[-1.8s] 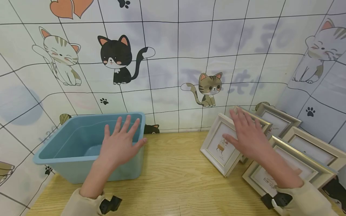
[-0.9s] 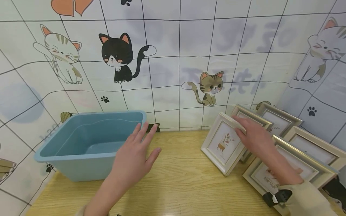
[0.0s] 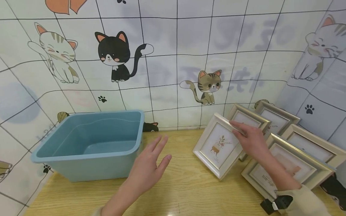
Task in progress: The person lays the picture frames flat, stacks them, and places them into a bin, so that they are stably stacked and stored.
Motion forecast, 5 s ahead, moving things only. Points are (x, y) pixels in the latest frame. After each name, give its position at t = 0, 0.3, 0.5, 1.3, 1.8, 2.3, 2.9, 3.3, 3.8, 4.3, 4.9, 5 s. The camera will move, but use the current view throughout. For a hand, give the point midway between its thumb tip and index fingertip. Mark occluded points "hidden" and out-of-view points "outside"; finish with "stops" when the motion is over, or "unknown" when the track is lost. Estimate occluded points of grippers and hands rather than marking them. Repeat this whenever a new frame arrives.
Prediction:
white picture frame with plant print: (219, 146) (213, 147) (208, 150) (197, 168) (198, 172) (195, 175) (197, 172) (194, 175) (191, 182) (188, 185) stops
left hand: (171, 147) (176, 146) (181, 147) (188, 146) (188, 152) (183, 157) (177, 158) (175, 160) (175, 163) (174, 165) stops
right hand: (234, 126) (232, 129) (230, 131) (218, 142) (220, 146) (217, 151) (222, 152) (220, 161) (220, 178) (216, 186) stops

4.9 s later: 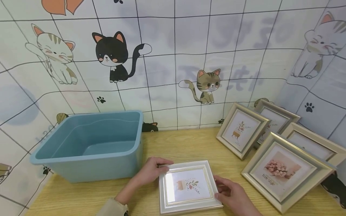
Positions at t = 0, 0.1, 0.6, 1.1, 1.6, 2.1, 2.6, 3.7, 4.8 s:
gold picture frame with pink flower photo: (282, 170) (282, 170) (282, 170) (282, 170) (282, 170) (282, 170) (282, 170) (281, 169) (231, 175)
left hand: (173, 166) (174, 167) (175, 166) (175, 167) (174, 168) (174, 168) (173, 168) (174, 168) (184, 154)
right hand: (216, 187) (216, 187) (216, 187) (216, 188) (218, 186) (245, 164) (294, 137) (297, 146) (261, 151)

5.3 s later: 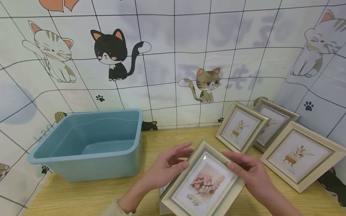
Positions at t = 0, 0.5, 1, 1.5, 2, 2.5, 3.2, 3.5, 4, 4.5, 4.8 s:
gold picture frame with pink flower photo: (204, 185) (195, 188) (196, 187) (200, 183) (205, 176) (197, 178) (193, 183) (191, 183) stops
left hand: (193, 154) (194, 154) (193, 156) (190, 160) (183, 162) (177, 159) (176, 162) (174, 163) stops
right hand: (229, 159) (222, 163) (222, 162) (226, 160) (236, 157) (226, 168) (222, 179) (219, 181) stops

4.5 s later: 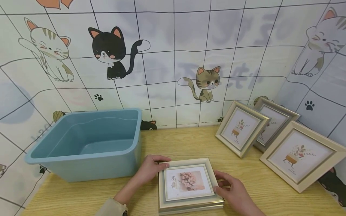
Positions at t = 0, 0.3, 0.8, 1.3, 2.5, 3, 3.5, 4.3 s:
gold picture frame with plant print: (241, 128) (241, 128) (241, 128) (241, 128) (241, 128) (240, 129) (241, 126) (219, 155)
left hand: (173, 162) (172, 163) (173, 162) (172, 163) (172, 162) (172, 162) (172, 161) (183, 152)
right hand: (216, 181) (216, 181) (222, 171) (244, 130) (256, 106) (253, 110) (262, 108) (244, 132)

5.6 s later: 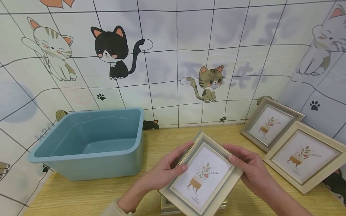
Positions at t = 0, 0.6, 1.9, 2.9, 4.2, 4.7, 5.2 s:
gold picture frame with plant print: (202, 175) (202, 178) (207, 166) (191, 177) stops
left hand: (193, 154) (194, 156) (182, 156) (174, 157) stops
right hand: (228, 152) (230, 153) (236, 149) (223, 176) (221, 182) (241, 165) (292, 143)

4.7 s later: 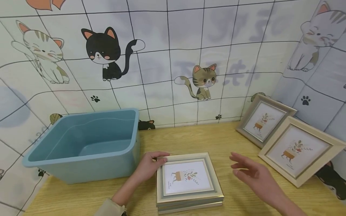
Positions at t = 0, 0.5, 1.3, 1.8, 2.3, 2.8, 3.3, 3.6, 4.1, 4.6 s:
beige wooden picture frame with plant print: (297, 151) (297, 151) (297, 151) (297, 151) (294, 152) (285, 154) (256, 152) (228, 156) (203, 172) (196, 178)
left hand: (170, 157) (170, 157) (170, 157) (170, 157) (170, 157) (169, 154) (181, 149) (189, 151) (194, 155) (193, 157)
right hand: (235, 162) (284, 138) (324, 132) (321, 130) (319, 129) (312, 128) (290, 127) (261, 132) (231, 143) (225, 147)

